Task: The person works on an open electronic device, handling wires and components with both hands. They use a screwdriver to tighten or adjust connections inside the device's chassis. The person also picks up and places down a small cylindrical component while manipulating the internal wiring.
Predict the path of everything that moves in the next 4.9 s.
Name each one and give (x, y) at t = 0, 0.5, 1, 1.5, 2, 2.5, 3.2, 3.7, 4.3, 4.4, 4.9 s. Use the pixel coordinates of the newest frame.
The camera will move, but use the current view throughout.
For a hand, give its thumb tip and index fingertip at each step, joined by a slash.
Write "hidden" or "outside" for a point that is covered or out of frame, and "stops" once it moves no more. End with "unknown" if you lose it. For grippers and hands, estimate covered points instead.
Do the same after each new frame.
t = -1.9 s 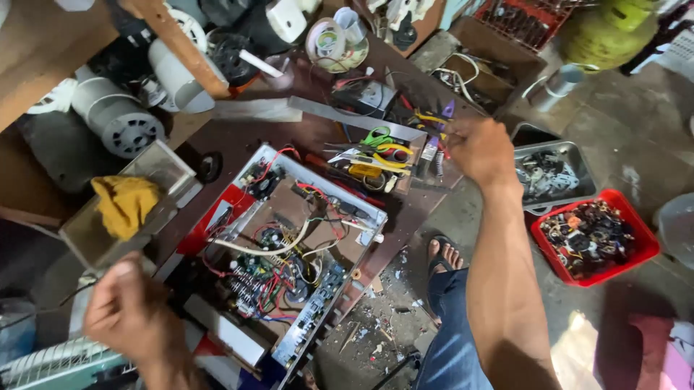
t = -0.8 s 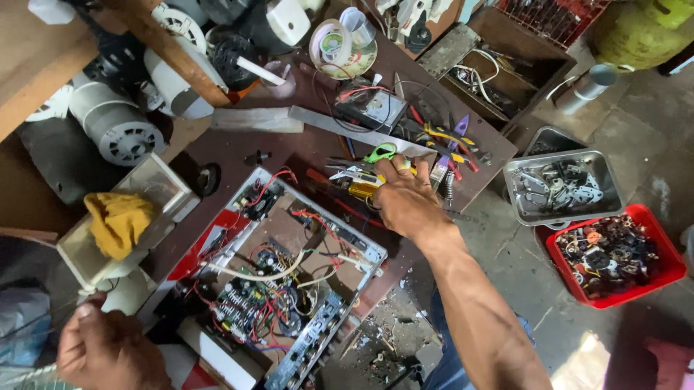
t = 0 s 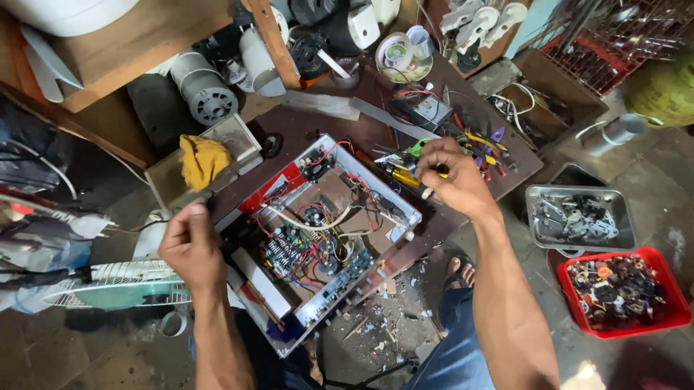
black electrical tape roll: hidden (318, 253) (307, 250) (317, 261) (337, 239) (316, 243) (313, 261) (288, 235) (294, 230) (288, 227) (292, 234)
thin yellow-handled screwdriver: hidden hidden hidden hidden hidden hidden hidden hidden hidden (407, 161) (373, 206)
left hand: (203, 207)/(203, 201) (320, 261)/(335, 246) (294, 244)/(317, 223) (318, 254)/(316, 285) (323, 264)/(326, 238) (295, 257)/(315, 235) (306, 254)/(319, 236) (270, 229)/(286, 215) (290, 248)/(298, 214) (285, 244)/(294, 212) (283, 251)/(298, 218)
right hand: (422, 175)/(419, 172) (318, 296)/(326, 278) (314, 273)/(312, 223) (313, 286)/(311, 240) (353, 225)/(341, 225) (342, 249)/(336, 233) (331, 265)/(329, 244) (436, 165)/(438, 159) (417, 174)/(413, 164) (414, 168)/(406, 164) (381, 213)/(372, 188)

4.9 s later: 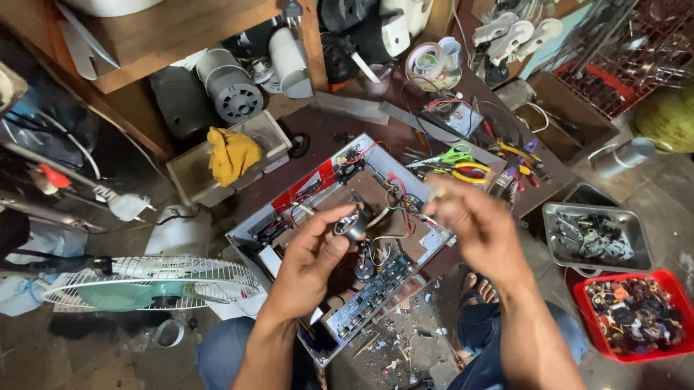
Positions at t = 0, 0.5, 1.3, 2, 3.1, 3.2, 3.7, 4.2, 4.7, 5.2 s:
black electrical tape roll: (350, 224) (361, 236) (371, 245) (372, 241) (378, 279) (376, 274) (358, 268) (384, 204) (368, 188) hidden
thin yellow-handled screwdriver: (434, 199) (396, 235) (414, 244) (417, 237) (451, 287) (452, 282) (426, 275) (468, 169) (459, 161) hidden
cream-white power cable: (377, 219) (377, 219) (377, 219) (377, 219) (377, 219) (377, 219) (377, 219) (377, 219) (377, 219) (359, 220)
left hand: (344, 241)/(353, 209) (354, 256)/(370, 223) (367, 265)/(382, 232) (371, 261)/(382, 241) (396, 304)/(382, 290) (395, 301)/(379, 287) (381, 274)/(363, 282) (382, 193)/(386, 215) (384, 179)/(376, 188) (393, 184)/(386, 180)
right hand: (445, 207)/(432, 181) (403, 247)/(388, 226) (398, 257)/(397, 237) (395, 250)/(408, 229) (404, 297)/(401, 261) (404, 287)/(404, 263) (395, 271)/(401, 278) (446, 168)/(458, 157) (452, 165)/(452, 146) (406, 191)/(405, 182)

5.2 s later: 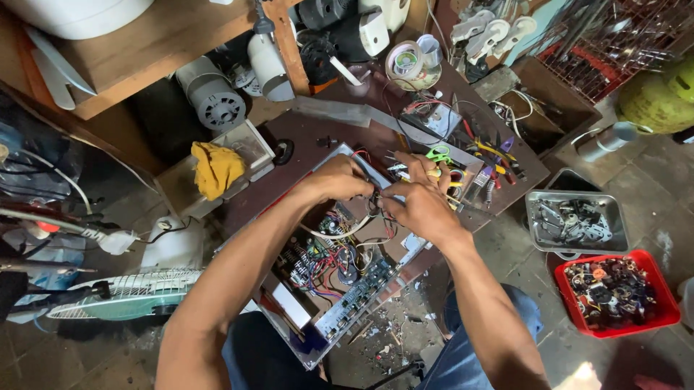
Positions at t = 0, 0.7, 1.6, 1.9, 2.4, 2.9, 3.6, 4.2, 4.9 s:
black electrical tape roll: hidden hidden hidden hidden (351, 193) (351, 191) (351, 192) (355, 203) (355, 207)
left hand: (373, 194)/(367, 189) (375, 194)/(365, 191) (373, 199)/(365, 191) (373, 196)/(368, 189) (373, 199)/(354, 168) (371, 191)/(364, 179) (358, 190)/(363, 186) (360, 195)/(364, 193) (356, 206)/(356, 196)
right hand: (384, 203)/(382, 194) (381, 203)/(381, 196) (384, 204)/(383, 194) (380, 199)/(377, 193) (370, 200)/(373, 193) stops

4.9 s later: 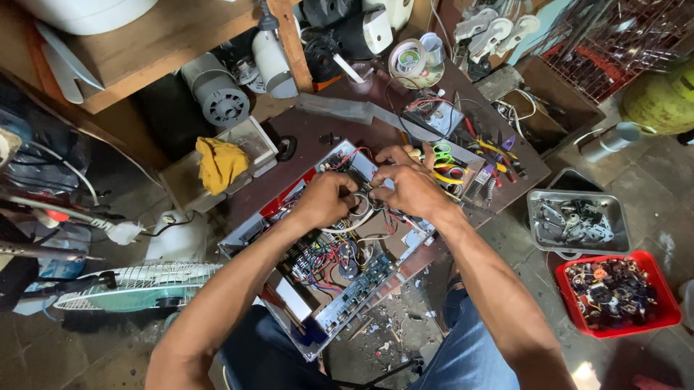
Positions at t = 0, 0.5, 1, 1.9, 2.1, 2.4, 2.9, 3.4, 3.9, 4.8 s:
black electrical tape roll: (357, 203) (357, 203) (360, 192) (384, 207) (392, 200) (388, 196) (380, 197) hidden hidden hidden
left hand: (358, 201)/(358, 192) (356, 202)/(358, 193) (364, 211)/(363, 201) (371, 205)/(375, 206) (370, 199)/(374, 200) (365, 197)/(369, 202) (368, 192)/(367, 196) (368, 195)/(369, 196) (372, 194)/(378, 196) (374, 193)/(375, 197)
right hand: (371, 195)/(374, 189) (372, 213)/(375, 210) (386, 197)/(376, 206) (383, 209)/(393, 208) (385, 209)/(394, 199) (388, 200)/(391, 193) (364, 195)/(383, 201) (370, 195)/(377, 203) (377, 196)/(383, 199) (380, 201)/(391, 179)

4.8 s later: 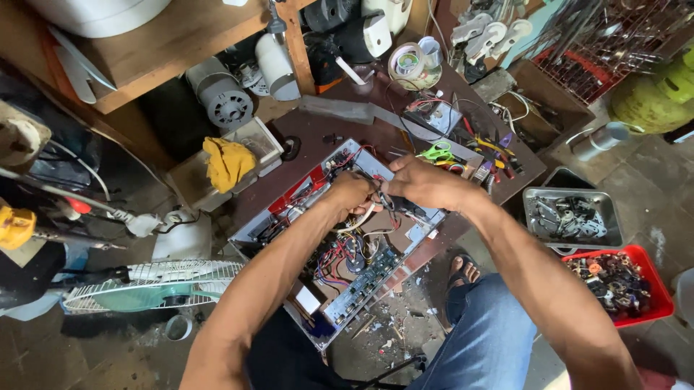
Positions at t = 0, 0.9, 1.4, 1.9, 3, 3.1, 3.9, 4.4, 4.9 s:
cream-white power cable: (354, 225) (355, 223) hidden hidden hidden hidden hidden hidden (320, 223)
left hand: (377, 188)/(379, 192) (364, 180)/(366, 160) (348, 178)/(348, 173) (352, 178)/(354, 175) (375, 185)/(356, 191) (375, 187)/(356, 193) (359, 189)/(352, 188) (359, 188)/(352, 195) (337, 129)/(334, 152)
right hand: (386, 193)/(395, 173) (368, 164)/(361, 164) (374, 187)/(361, 193) (372, 171)/(352, 169) (364, 178)/(352, 179) (363, 179)/(351, 180) (349, 189)/(349, 184) (341, 201)/(345, 191) (356, 181)/(359, 185)

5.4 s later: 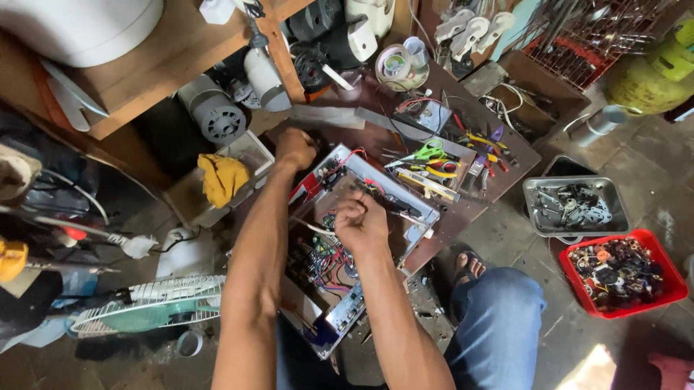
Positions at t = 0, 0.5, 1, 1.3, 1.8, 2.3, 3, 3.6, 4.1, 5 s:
cream-white power cable: (318, 229) (319, 229) hidden hidden hidden (347, 229) (367, 217) (370, 215) (367, 217) (361, 221)
left hand: (310, 147)/(313, 145) (304, 143)/(305, 135) (363, 182)/(359, 174) (362, 191)/(361, 182) (365, 189)/(361, 173) (358, 175)/(355, 169) (370, 201)/(365, 192) (373, 204)/(372, 199) (372, 209)/(373, 208) (369, 198)/(370, 202)
right hand: (356, 193)/(361, 195) (357, 195)/(361, 196) (362, 201)/(367, 205) (363, 201)/(370, 205) (348, 206)/(347, 209) (400, 192)/(398, 176) (379, 198)/(376, 193) (376, 192)/(370, 188) (372, 187)/(361, 178) (381, 205)/(385, 188)

